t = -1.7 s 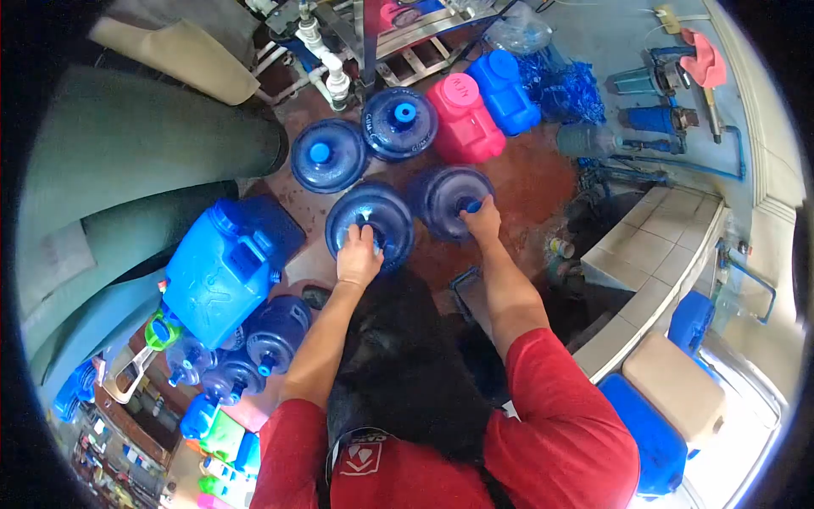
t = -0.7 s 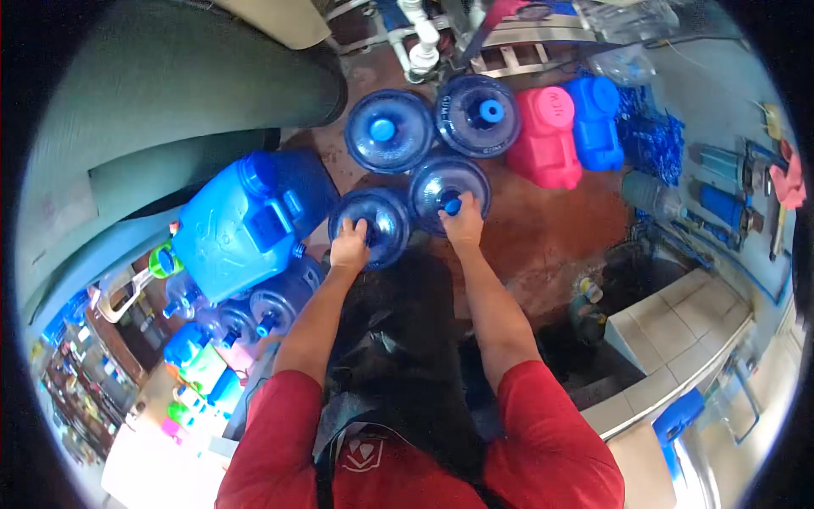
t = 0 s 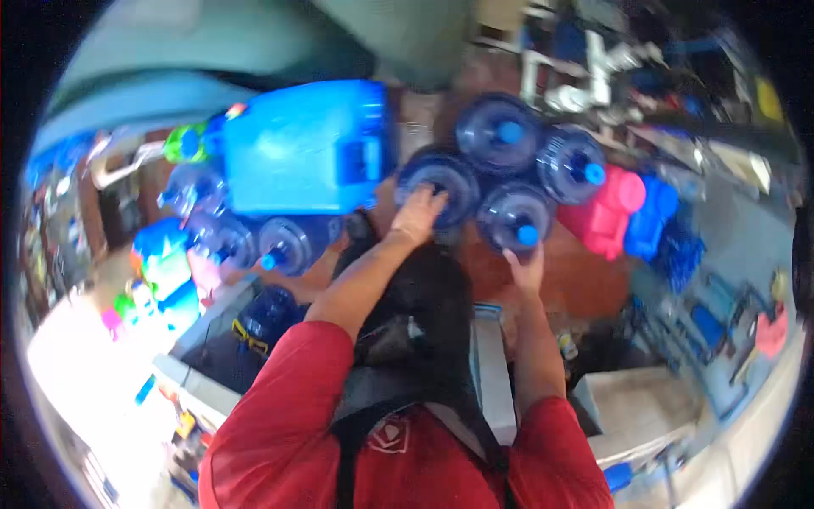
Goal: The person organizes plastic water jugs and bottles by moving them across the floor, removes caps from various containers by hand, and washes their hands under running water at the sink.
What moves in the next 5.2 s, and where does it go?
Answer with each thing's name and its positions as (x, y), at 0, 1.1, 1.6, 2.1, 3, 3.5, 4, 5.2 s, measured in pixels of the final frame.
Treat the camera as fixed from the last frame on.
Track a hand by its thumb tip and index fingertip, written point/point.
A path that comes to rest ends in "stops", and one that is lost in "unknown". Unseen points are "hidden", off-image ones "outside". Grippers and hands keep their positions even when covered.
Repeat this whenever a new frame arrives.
round blue water bottle with blue cap: (295, 242) (284, 254) (193, 345) (457, 294) (569, 180) (562, 189) (574, 194) (574, 194)
round blue water bottle with blue cap: hidden (257, 191) (257, 191) (257, 191) (257, 191) (257, 191) (253, 188) (313, 250)
round blue water bottle with blue cap: (223, 239) (223, 239) (223, 239) (223, 239) (223, 239) (223, 239) (230, 242) (212, 279)
left hand: (430, 222)/(441, 195) (282, 277)/(271, 265) (166, 366)/(137, 354) (151, 410)/(108, 393) (256, 334)/(244, 332) (246, 306)/(237, 303) (235, 263)/(222, 247) (202, 289)/(200, 271)
right hand: (505, 250)/(532, 232) (312, 283)/(318, 260) (199, 382)/(148, 354) outside (603, 205)/(645, 208) (552, 202)/(629, 209) (232, 221)/(217, 204) (301, 295)/(305, 273)

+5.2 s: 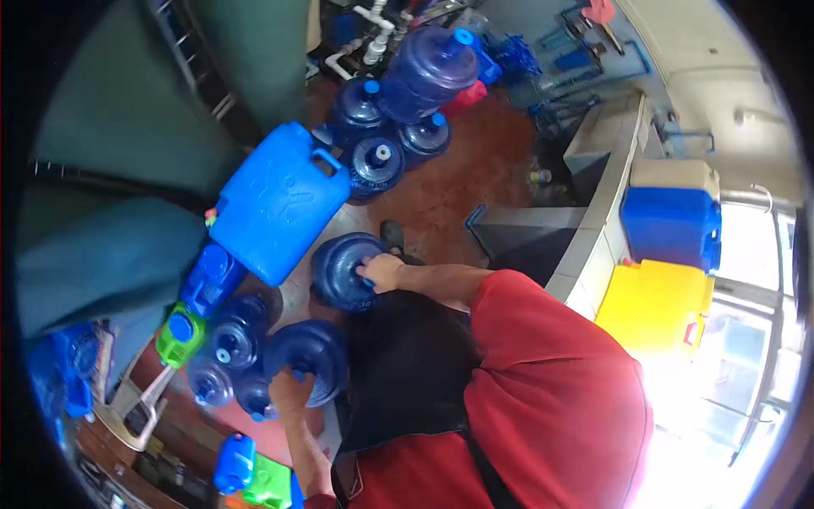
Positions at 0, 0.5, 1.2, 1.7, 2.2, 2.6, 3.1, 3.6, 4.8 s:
round blue water bottle with blue cap: (348, 271) (442, 224) (499, 179) (477, 129) stops
round blue water bottle with blue cap: (307, 361) (349, 270) (443, 198) (439, 185) stops
left hand: (307, 375)/(291, 367) (363, 289)/(351, 272) (452, 211)/(453, 195) (448, 196)/(453, 189) (360, 172)/(346, 147) (265, 202)/(235, 181) (272, 199)/(234, 182) stops
right hand: (377, 289)/(363, 273) (459, 243)/(462, 225) (506, 182)/(513, 177) (485, 135)/(493, 120) (467, 158)/(472, 152) (363, 140)/(369, 134) (314, 153)/(317, 155) (311, 156)/(312, 157) (313, 150)/(316, 141)

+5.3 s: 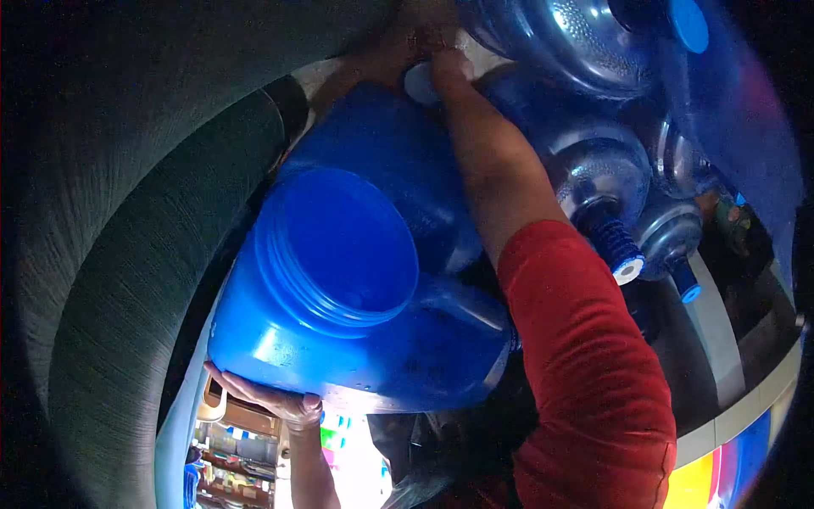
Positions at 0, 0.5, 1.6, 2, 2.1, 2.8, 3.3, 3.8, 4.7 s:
blue rectangular water jug: (356, 312) (354, 321) (337, 362) (333, 368) (332, 369) (320, 425) (310, 443) outside outside
wide blue screw cap: (425, 83) (425, 71) (358, 245) (348, 263) (344, 266) (326, 439) (275, 508) outside outside
left hand: (321, 406)/(223, 372) (323, 402)/(223, 372) (321, 383)/(225, 380) (321, 387)/(225, 384) (320, 386)/(225, 384) (426, 478)/(369, 482) (391, 455)/(343, 443) outside outside
right hand: (438, 57)/(439, 51) (428, 69)/(437, 59) (379, 274)/(354, 187) (329, 304)/(306, 146) (319, 313)/(291, 159) (327, 457)/(296, 383) (280, 500)/(248, 500) outside outside

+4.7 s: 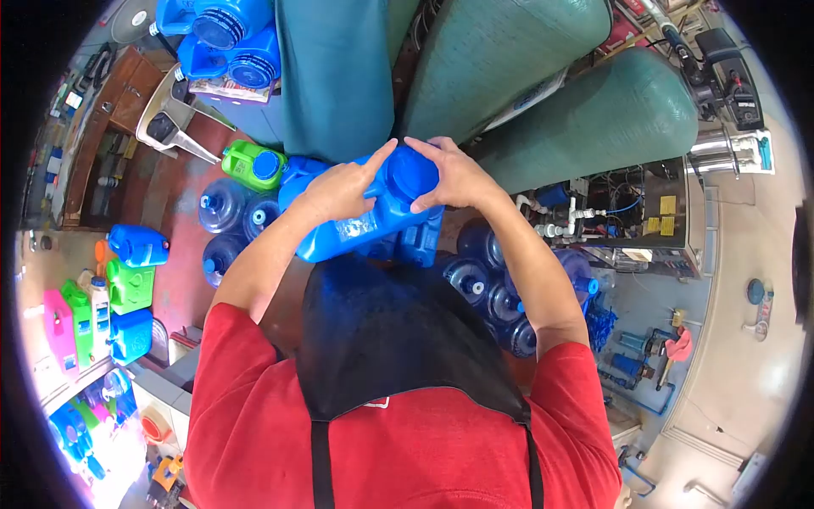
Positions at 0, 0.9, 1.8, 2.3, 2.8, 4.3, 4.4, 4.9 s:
blue rectangular water jug: (362, 207) (365, 199) (382, 229) (419, 221) (451, 218) hidden hidden hidden
wide blue screw cap: (412, 171) (424, 173) (363, 206) (396, 193) (458, 192) hidden hidden hidden
blue rectangular water jug: (420, 241) (420, 241) (420, 231) (465, 238) (554, 293) (421, 228) (413, 223) (421, 233)
left hand: (369, 202)/(394, 139) (383, 198)/(413, 142) (348, 249)/(345, 212) (395, 239)/(378, 198) (449, 228)/(445, 201) (379, 218)/(368, 208) (379, 217)/(362, 205) (334, 227)/(322, 212)
right hand: (418, 212)/(411, 136) (405, 191)/(452, 153) (409, 240)/(423, 239) (482, 250)/(487, 253) (571, 331)/(578, 331) (467, 258)/(467, 252) (460, 252)/(460, 244) (471, 246)/(474, 246)

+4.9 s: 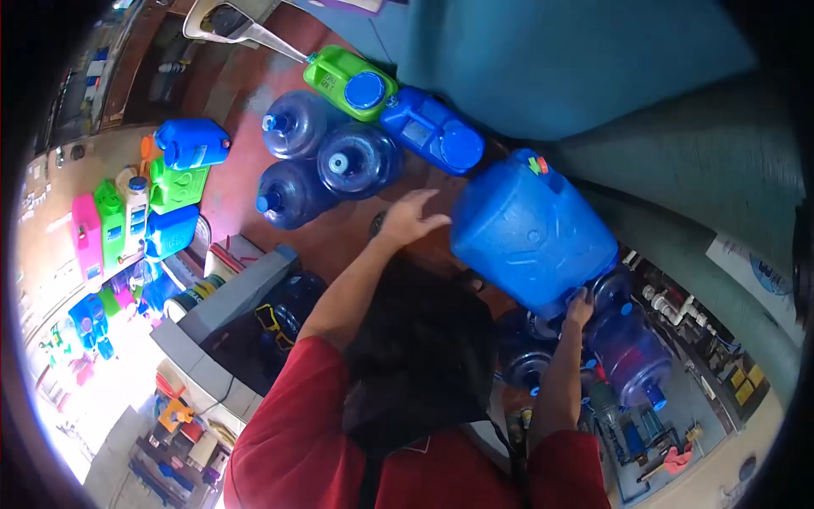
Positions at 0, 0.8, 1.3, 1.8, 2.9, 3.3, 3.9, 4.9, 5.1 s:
round blue water bottle with pale blue cap: (357, 160) (361, 163) (387, 213) (445, 303) (488, 461) (524, 488) (560, 469) (526, 392) (530, 398)
round blue water bottle with blue cap: (293, 192) (293, 195) (301, 190) (330, 208) (555, 426) (587, 414) (577, 412) (575, 396) (575, 396)
left hand: (441, 220)/(431, 189) (276, 223)/(277, 191) (270, 215)/(279, 189) (313, 224)/(321, 203) (559, 470)/(579, 465) (586, 454)/(598, 457) (582, 452)/(592, 450) (568, 443)/(602, 437) (570, 448)/(609, 436)
right hand: (582, 286)/(583, 284) (336, 180)/(335, 164) (382, 252)/(384, 228) (426, 339)/(449, 328) (484, 484)/(482, 482) outside (560, 482)/(561, 485) (522, 399)/(529, 404) (526, 408)/(530, 411)

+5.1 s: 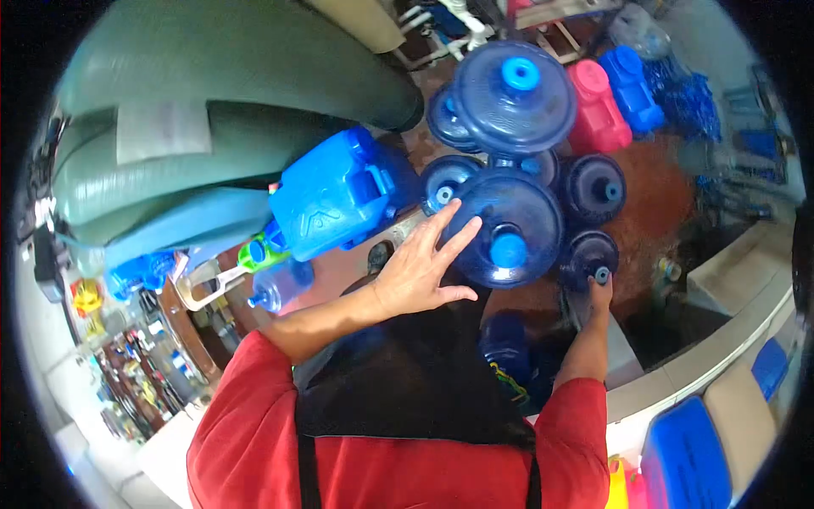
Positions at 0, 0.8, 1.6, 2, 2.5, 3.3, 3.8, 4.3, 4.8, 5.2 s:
round blue water bottle with blue cap: (282, 284) (282, 284) (279, 283) (284, 283) (290, 284) (345, 286) (443, 262) (455, 270) stops
yellow rectangular water jug: (617, 486) (617, 486) (617, 486) (617, 486) (617, 486) (617, 486) (617, 486) (617, 486) outside outside
left hand: (467, 292)/(475, 219) (280, 302)/(270, 293) (266, 314)/(251, 300) (267, 307)/(256, 289) (277, 298)/(267, 284) (329, 308)/(326, 295) (423, 282)/(426, 266) (423, 287)/(432, 274) (449, 444)/(474, 445) outside
right hand: (587, 276)/(608, 271) (472, 335)/(475, 328) (431, 328)/(438, 318) (365, 359)/(373, 350) (346, 361)/(357, 356) (378, 405)/(390, 400) (401, 441)/(422, 451) outside outside outside

